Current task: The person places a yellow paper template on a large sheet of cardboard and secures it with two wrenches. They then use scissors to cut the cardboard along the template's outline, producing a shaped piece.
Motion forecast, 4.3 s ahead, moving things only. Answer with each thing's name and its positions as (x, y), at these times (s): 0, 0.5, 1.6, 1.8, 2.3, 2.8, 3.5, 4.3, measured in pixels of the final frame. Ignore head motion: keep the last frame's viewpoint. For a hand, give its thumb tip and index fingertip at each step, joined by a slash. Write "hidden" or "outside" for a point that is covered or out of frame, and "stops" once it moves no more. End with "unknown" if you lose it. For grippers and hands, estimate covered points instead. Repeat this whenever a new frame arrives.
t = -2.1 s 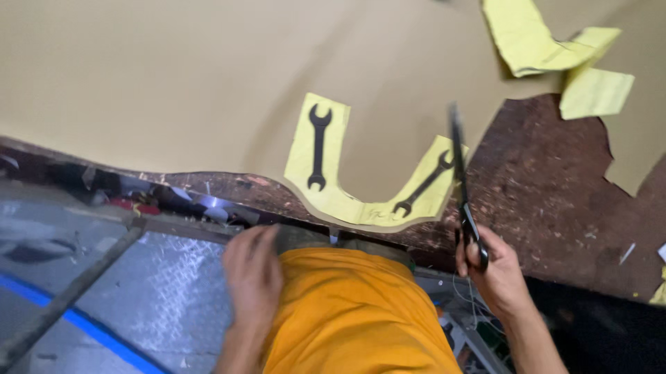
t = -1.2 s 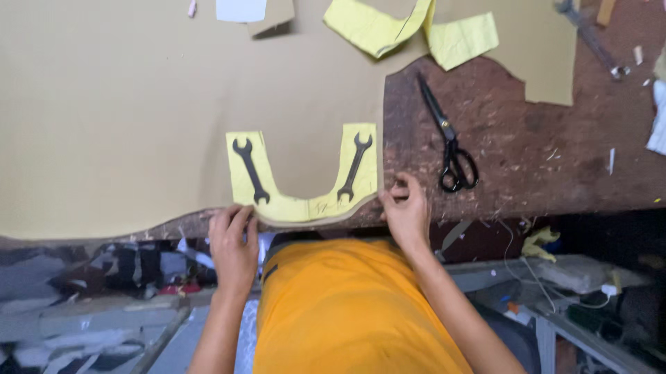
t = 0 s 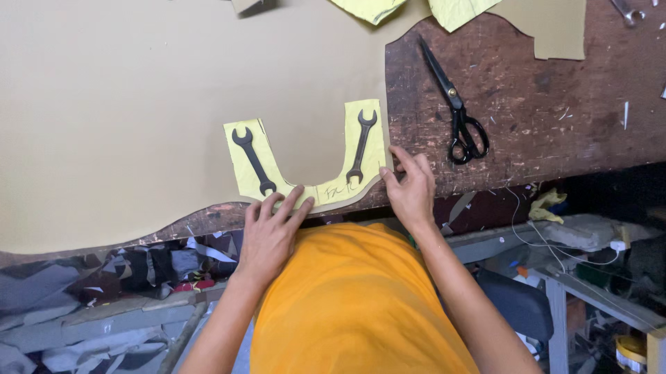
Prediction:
black tailor's scissors: (453, 96) (453, 96) (453, 96) (453, 96) (445, 92) (406, 228) (399, 224) (394, 217)
left hand: (288, 230)/(308, 198) (288, 231)/(305, 202) (364, 174)/(361, 114) (362, 175)/(353, 113) (363, 181)/(349, 111) stops
right hand: (382, 172)/(392, 148) (382, 172)/(391, 148) (409, 156)/(416, 136) (458, 138)/(482, 104) (447, 159)/(456, 134) (421, 291)/(411, 273) (411, 280)/(403, 259) (405, 278)/(399, 258)

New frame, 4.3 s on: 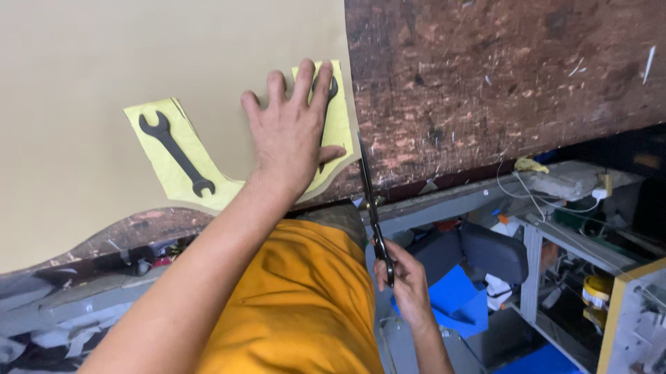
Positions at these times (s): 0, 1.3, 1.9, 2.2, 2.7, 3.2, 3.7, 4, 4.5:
black tailor's scissors: (371, 206) (362, 187) (354, 177) (353, 167) (350, 158) (351, 149) (386, 147) (422, 91) (442, 70)
left hand: (338, 159)/(323, 66) (333, 161)/(323, 69) (331, 163)/(321, 72) (331, 161)/(321, 69) (330, 162)/(321, 71) (330, 163)/(322, 71) (319, 151)/(312, 70) (318, 153)/(316, 77) (331, 160)/(321, 78)
right hand: (380, 266)/(374, 242) (364, 243)/(362, 222) (360, 233)/(359, 213) (360, 226)/(357, 209) (359, 217)/(357, 201) (359, 211)/(356, 196) (427, 200)/(410, 187) (509, 134)/(480, 118) (538, 92)/(511, 70)

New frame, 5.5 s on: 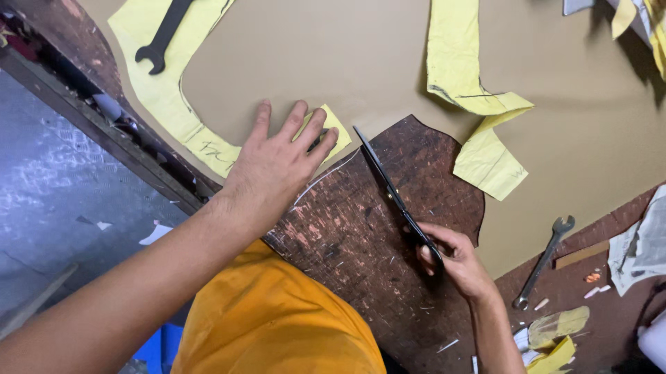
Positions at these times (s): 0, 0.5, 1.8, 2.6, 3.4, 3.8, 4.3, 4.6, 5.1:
black tailor's scissors: (394, 193) (391, 179) (410, 179) (447, 246) (477, 112) (466, 80) (467, 30) (468, 21) (461, 25)
left hand: (285, 184)/(330, 128) (278, 189)/(332, 126) (294, 196)/(339, 118) (246, 280)/(249, 260) (360, 175)/(339, 143) (362, 169)/(349, 129) (365, 160)/(348, 127) (364, 156)/(348, 126) (366, 153)/(349, 125)
right hand: (418, 249)/(409, 228) (417, 236)/(409, 215) (439, 236)/(428, 218) (475, 321)/(451, 290) (577, 139)/(573, 143) (559, 78)/(525, 83) outside outside outside

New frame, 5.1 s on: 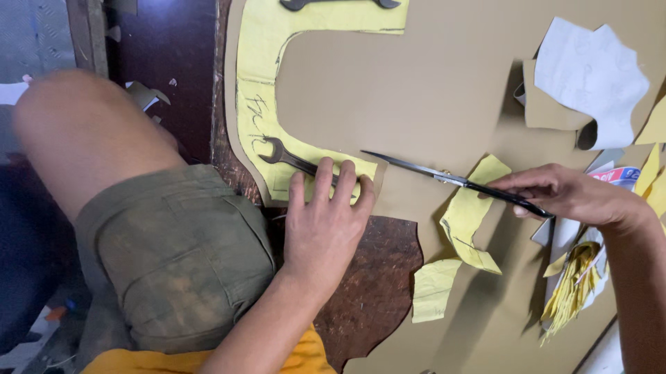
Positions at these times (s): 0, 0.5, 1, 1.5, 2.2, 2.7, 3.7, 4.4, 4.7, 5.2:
black tailor's scissors: (447, 178) (440, 175) (447, 164) (450, 176) (445, 184) (444, 191) (442, 193) (437, 190) (434, 191) (431, 195)
left hand: (351, 211)/(360, 180) (302, 186)/(281, 126) (307, 176)/(286, 118) (329, 198)/(298, 133) (325, 210)/(294, 150) (331, 207)/(294, 154) (332, 207)/(294, 154) (327, 213)/(291, 156) stops
right hand: (513, 210)/(490, 190) (503, 205)/(482, 185) (506, 202)/(485, 178) (517, 209)/(496, 189) (521, 216)/(492, 191) (515, 221)/(487, 197) (516, 225)/(488, 198) (511, 219)/(481, 194) (509, 224)/(482, 196) (500, 234)/(482, 207)

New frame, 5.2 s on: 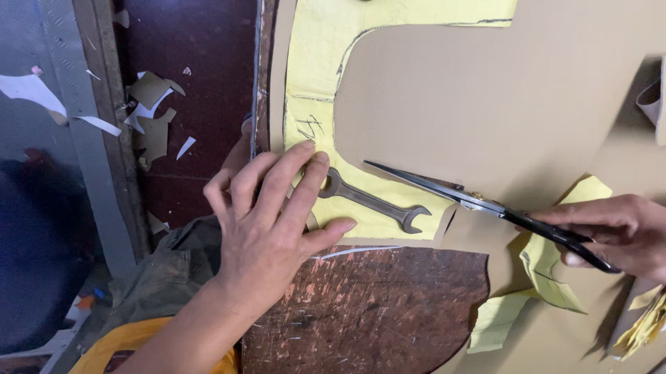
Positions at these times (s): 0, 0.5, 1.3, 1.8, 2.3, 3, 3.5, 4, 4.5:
black tailor's scissors: (478, 203) (466, 212) (447, 229) (438, 238) (426, 248) (386, 253) (367, 251) (351, 247) (338, 251)
left hand: (356, 234)/(319, 165) (356, 234)/(321, 167) (355, 238)/(320, 170) (354, 238)/(320, 170) (353, 239)/(320, 170) (352, 246)/(320, 174) (342, 241)/(317, 171) (323, 234)/(310, 176) (294, 200)/(294, 104)
right hand: (561, 261)/(540, 225) (544, 276)/(525, 237) (502, 302)/(483, 261) (492, 321)/(480, 283) (469, 342)/(466, 296) (408, 365)/(412, 317) (372, 358)/(376, 317) (351, 349)/(353, 307) (333, 358)/(340, 314)

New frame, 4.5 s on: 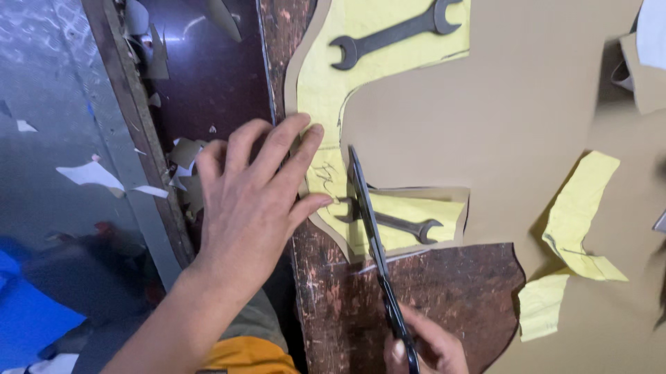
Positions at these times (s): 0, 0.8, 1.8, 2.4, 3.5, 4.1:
black tailor's scissors: (377, 251) (370, 246) (345, 241) (339, 250) (292, 237) (268, 231)
left hand: (328, 209)/(312, 134) (329, 200)/(314, 122) (332, 196)/(321, 118) (323, 137)/(356, 62) (325, 140)/(354, 72) (325, 144)/(357, 71)
right hand: (392, 348)/(391, 308) (377, 338)/(377, 303) (344, 325)/(344, 292) (332, 333)/(340, 293) (271, 330)/(284, 300) (247, 317)/(257, 288)

